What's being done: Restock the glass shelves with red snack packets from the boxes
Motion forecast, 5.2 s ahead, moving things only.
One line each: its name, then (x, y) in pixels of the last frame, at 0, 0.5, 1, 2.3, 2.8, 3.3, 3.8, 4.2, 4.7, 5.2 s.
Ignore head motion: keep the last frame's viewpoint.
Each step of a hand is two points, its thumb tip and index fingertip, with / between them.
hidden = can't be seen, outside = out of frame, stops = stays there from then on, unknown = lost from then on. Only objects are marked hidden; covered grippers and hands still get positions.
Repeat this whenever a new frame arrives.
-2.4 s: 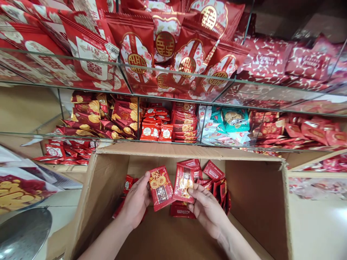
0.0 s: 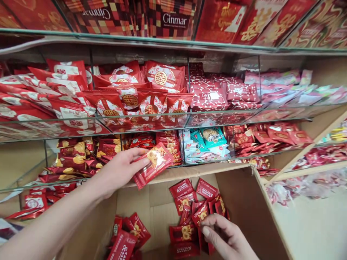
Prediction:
red cookie snack packet: hidden hidden hidden hidden hidden hidden hidden hidden (164, 220) (170, 223)
red cookie snack packet: hidden hidden hidden hidden hidden hidden hidden (179, 242) (176, 230) (176, 236)

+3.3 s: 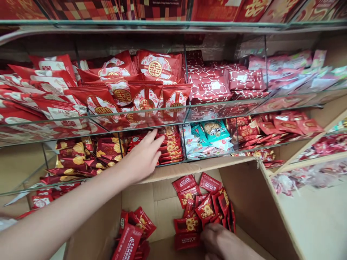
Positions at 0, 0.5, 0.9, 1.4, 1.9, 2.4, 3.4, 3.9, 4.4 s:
red cookie snack packet: hidden hidden hidden (166, 217) (173, 219) (159, 214) (156, 222) (149, 213) (152, 221)
red cookie snack packet: hidden hidden (183, 236) (179, 226) (180, 232) (188, 211) (177, 211) (179, 203) (171, 214)
left hand: (159, 155)/(165, 140) outside/(148, 222) outside/(153, 224) (169, 220)/(170, 214) (170, 232)/(165, 209) (156, 222)/(149, 206) (158, 224)/(158, 209) (153, 221)/(150, 215) (162, 225)/(164, 216)

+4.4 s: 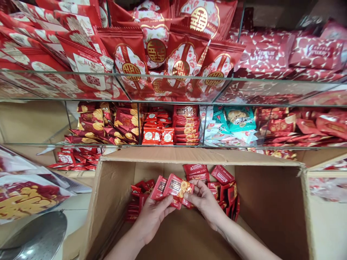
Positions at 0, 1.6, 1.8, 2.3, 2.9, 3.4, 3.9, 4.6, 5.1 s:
red cookie snack packet: (179, 189) hidden hidden hidden (195, 140) (192, 133) (182, 136) (183, 135) (186, 137)
left hand: (171, 196)/(173, 190) (162, 124)/(168, 112) (174, 115)/(175, 111) unknown
right hand: (186, 193)/(190, 185) (194, 116)/(190, 117) (193, 114)/(189, 113) (205, 125)/(198, 123) (213, 140)/(207, 142) (208, 128)/(200, 129) (195, 128)/(193, 131) (201, 126)/(196, 128) (197, 159)/(192, 159)

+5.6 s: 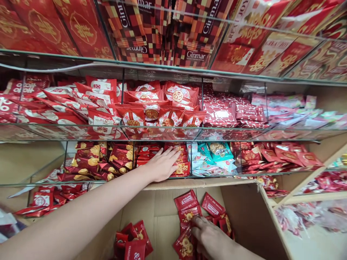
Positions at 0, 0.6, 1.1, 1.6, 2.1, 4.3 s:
bunch of red snack packets: hidden hidden hidden hidden (187, 245) outside
left hand: (178, 165)/(181, 152) (186, 160)/(180, 146) (186, 159)/(179, 145) (165, 244)/(173, 250) outside/(173, 216) (167, 238)/(174, 243)
right hand: (200, 242)/(193, 236) (211, 249)/(193, 224) outside/(193, 225) (213, 247)/(202, 243) (189, 244)/(191, 247) (205, 176)/(194, 169)

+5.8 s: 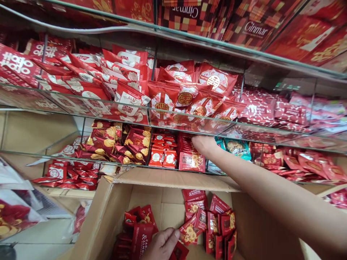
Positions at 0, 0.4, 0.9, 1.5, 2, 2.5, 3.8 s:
bunch of red snack packets: (178, 251) (179, 253) (178, 252) (178, 252) (176, 248) (162, 228) (176, 241)
red cookie snack packet: hidden hidden hidden hidden hidden (171, 229) (199, 231)
left hand: (180, 230)/(184, 244) (181, 230)/(185, 243) (181, 230)/(184, 243) (181, 231)/(183, 244) (178, 228)/(181, 237) (157, 207)/(165, 211) (178, 224)/(177, 215)
right hand: (196, 136)/(189, 126) (201, 147)/(199, 149) (194, 160)/(189, 160) (192, 160)/(190, 161) (196, 161)/(196, 162) (175, 248)/(174, 226) (208, 241)/(202, 229)

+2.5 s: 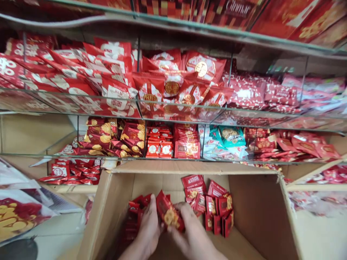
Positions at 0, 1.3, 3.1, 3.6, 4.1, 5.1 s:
bunch of red snack packets: (162, 213) (175, 222) (172, 218) (171, 215) (171, 212) (173, 234)
red cookie snack packet: (170, 213) (194, 212) hidden hidden hidden hidden
red cookie snack packet: hidden (177, 220) (173, 218) (173, 212) (174, 206) (186, 213)
left hand: (157, 196)/(165, 199) (176, 208)/(175, 201) (176, 216)/(178, 211) unknown
right hand: (174, 228)/(172, 210) (202, 220)/(197, 211) (186, 123)/(180, 114) unknown

